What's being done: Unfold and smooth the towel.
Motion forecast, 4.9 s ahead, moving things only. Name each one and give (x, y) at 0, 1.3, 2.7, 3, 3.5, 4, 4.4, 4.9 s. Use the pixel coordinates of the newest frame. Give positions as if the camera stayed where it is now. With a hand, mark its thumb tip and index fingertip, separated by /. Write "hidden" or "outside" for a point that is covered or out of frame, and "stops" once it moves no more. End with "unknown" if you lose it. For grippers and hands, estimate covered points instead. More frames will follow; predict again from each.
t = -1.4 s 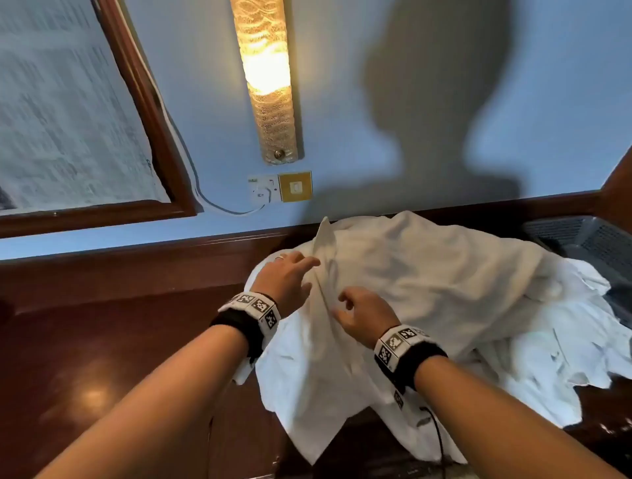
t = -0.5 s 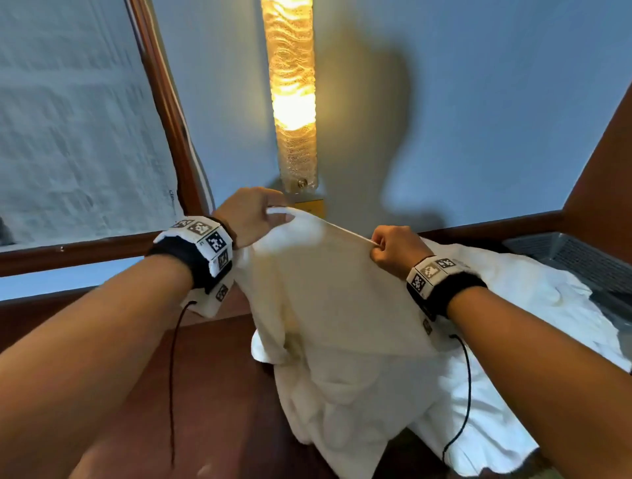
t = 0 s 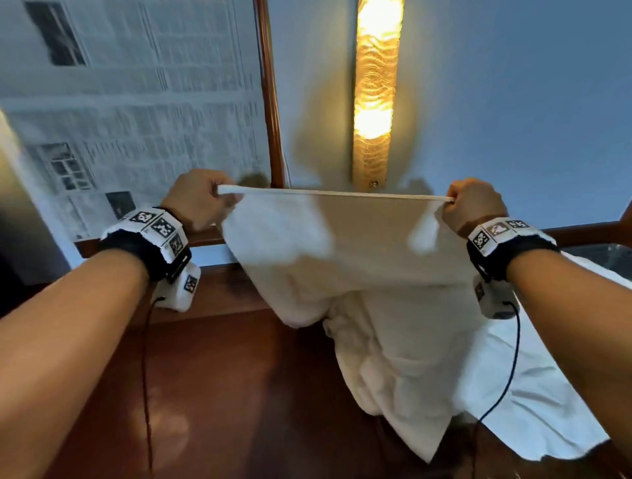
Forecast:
white towel with gold lettering: (370, 277) (424, 244) (405, 311) (393, 341) (439, 337) (521, 372) (472, 337) (466, 346)
left hand: (241, 196)/(230, 205) (372, 121)/(382, 134) (345, 190)/(347, 221) (362, 219)/(356, 254) (433, 218)/(423, 258) (490, 238)/(491, 286) (414, 193)/(417, 242) (430, 212)/(440, 240)
right hand: (453, 206)/(452, 207) (441, 137)/(441, 139) (370, 192)/(374, 199) (389, 263)/(410, 274) (548, 298)/(524, 297) (510, 293)/(510, 278) (554, 310)/(551, 318) (445, 223)/(474, 238)

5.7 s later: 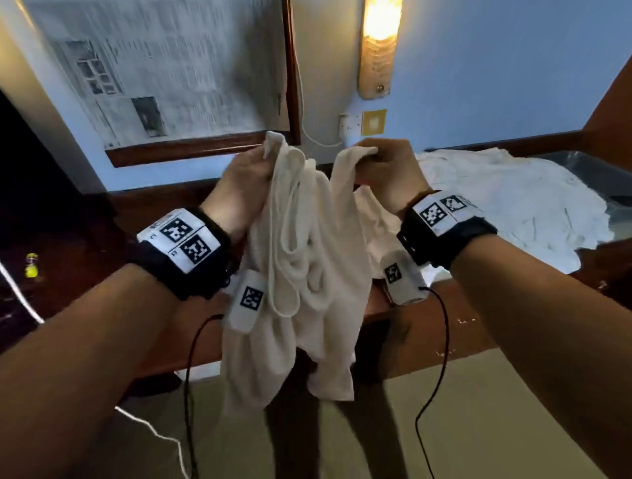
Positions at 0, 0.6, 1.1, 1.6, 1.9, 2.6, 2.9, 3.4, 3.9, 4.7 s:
white towel with gold lettering: (301, 277) (320, 339) (371, 250) (350, 230) (329, 222) (332, 255) (349, 263) (348, 266) (325, 285) (271, 313)
left hand: (287, 160)/(294, 170) (281, 191)/(280, 213) (255, 72)/(276, 59) (319, 40)/(319, 36) (315, 36)/(308, 41) (292, 67)/(306, 103) (320, 122)/(324, 127) (302, 102)/(300, 110) (197, 157)/(205, 158) (232, 159)/(231, 169)
right hand: (357, 165)/(348, 173) (324, 155)/(332, 170) (323, 64)/(319, 69) (334, 15)/(329, 29) (327, 5)/(326, 20) (293, 113)/(302, 115) (318, 108)/(328, 109) (348, 218)/(354, 229) (434, 284)/(429, 283) (290, 261)/(304, 273)

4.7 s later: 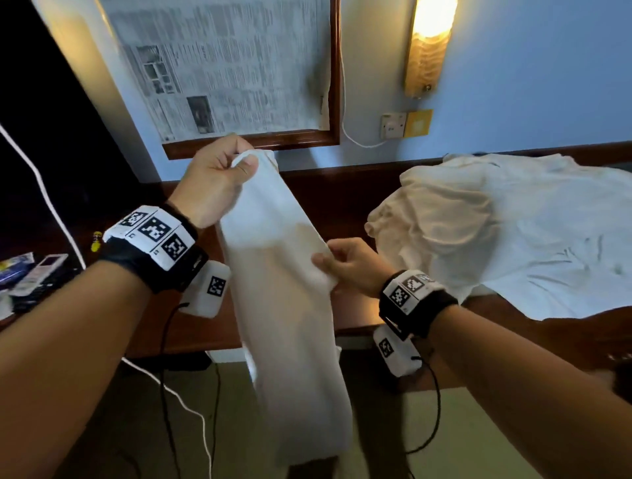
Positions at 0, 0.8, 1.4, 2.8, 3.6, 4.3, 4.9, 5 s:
white towel with gold lettering: (286, 306) (292, 315) (317, 285) (340, 203) (339, 205) (329, 238) (279, 246) (280, 245)
left hand: (259, 155)/(258, 164) (264, 182)/(258, 186) (292, 160)/(290, 174) (331, 130)/(330, 138) (307, 157)/(303, 167) (271, 148)/(270, 155) (225, 222)/(221, 222) (209, 251)/(209, 250)
right hand: (312, 258)/(324, 272) (395, 301)/(393, 298) (310, 142)/(308, 155) (340, 3)/(324, 13) (368, 1)/(351, 10) (333, 96)/(327, 101) (297, 100)/(290, 112) (314, 90)/(309, 103)

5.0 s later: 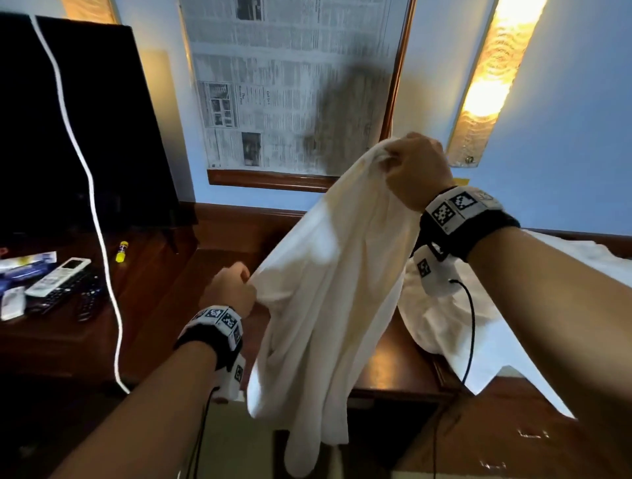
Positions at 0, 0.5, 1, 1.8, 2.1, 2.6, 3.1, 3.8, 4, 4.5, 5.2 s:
white towel with gold lettering: (326, 296) (330, 333) (325, 368) (292, 394) (287, 391) (278, 388) (288, 316) (292, 320) (292, 317) (290, 310) (293, 309)
left hand: (247, 288)/(247, 286) (196, 292)/(195, 283) (230, 353)/(189, 355) (149, 321)/(152, 318) (114, 327)/(113, 322) (113, 319)/(126, 319) (161, 240)/(163, 236) (251, 331)/(242, 309) (253, 312)/(245, 294) (254, 324)/(243, 305) (265, 314)/(255, 297)
right hand: (392, 156)/(382, 166) (419, 220)/(431, 229) (419, 265)/(423, 270) (420, 351)/(414, 346) (461, 358)/(458, 353) (466, 339)/(460, 338) (423, 262)/(422, 252) (344, 329)/(353, 314) (342, 311)/(350, 298) (342, 324)/(355, 310) (342, 315)/(353, 302)

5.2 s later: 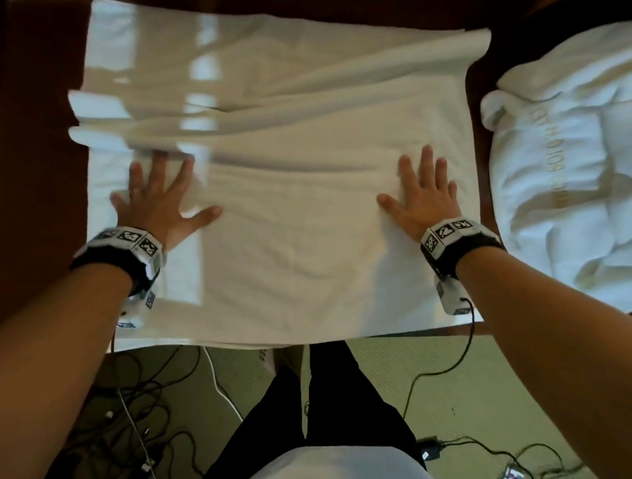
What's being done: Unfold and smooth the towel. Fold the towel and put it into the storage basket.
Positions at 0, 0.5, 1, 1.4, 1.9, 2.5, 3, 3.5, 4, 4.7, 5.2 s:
white towel with gold lettering: (281, 183) (277, 178) (271, 200) (252, 212) (253, 204) (263, 204) (263, 204) (263, 204) (263, 204) (265, 222) (276, 205)
left hand: (225, 213)/(196, 162) (219, 255)/(187, 204) (221, 303)/(195, 261) (226, 298)/(199, 257) (226, 297)/(200, 256) (227, 291)/(197, 252) (227, 289)/(195, 250) (224, 285)/(195, 245) (198, 315)/(166, 273) (204, 315)/(168, 273) (204, 314)/(168, 271)
right hand: (381, 198)/(403, 161) (368, 252)/(391, 208) (463, 297)/(471, 281) (493, 288)/(495, 293) (351, 258)/(355, 240) (426, 272)/(443, 250) (432, 195)/(445, 166) (417, 307)/(432, 274) (413, 301)/(420, 257) (334, 259)/(342, 263) (462, 351)/(484, 334)

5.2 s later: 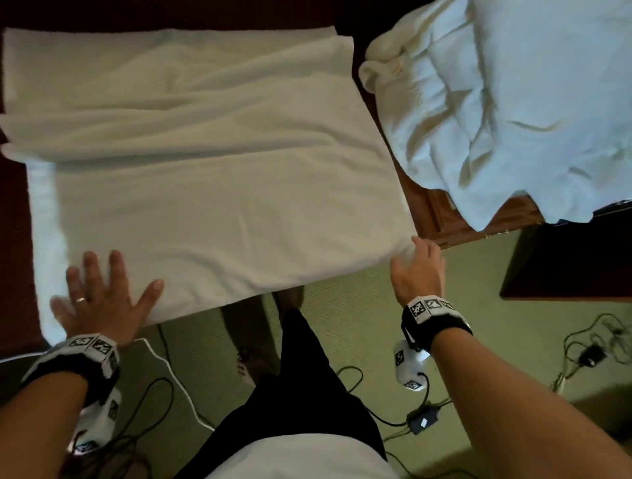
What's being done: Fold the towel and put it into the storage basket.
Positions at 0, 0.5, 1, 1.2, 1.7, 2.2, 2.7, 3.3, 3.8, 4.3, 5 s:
white towel with gold lettering: (207, 168) (209, 161) (205, 155) (208, 165) (213, 197) (209, 172) (209, 154) (208, 169) stops
left hand: (159, 284)/(115, 255) (164, 266)/(131, 237) (195, 324)/(160, 256) (145, 344)/(158, 284) (67, 342)/(80, 359) (10, 221)/(15, 230) (125, 210)/(101, 176) (192, 252)/(168, 220) (173, 235)/(153, 203) (123, 223)/(92, 205) (99, 102)/(91, 76)
right hand: (396, 259)/(410, 244) (325, 223)/(327, 194) (319, 280)/(317, 216) (364, 271)/(330, 241) (391, 263)/(384, 263) (383, 150)/(377, 152) (318, 159)/(322, 137) (248, 236)/(240, 202) (286, 199)/(284, 166) (290, 193)/(294, 169) (297, 80)/(286, 47)

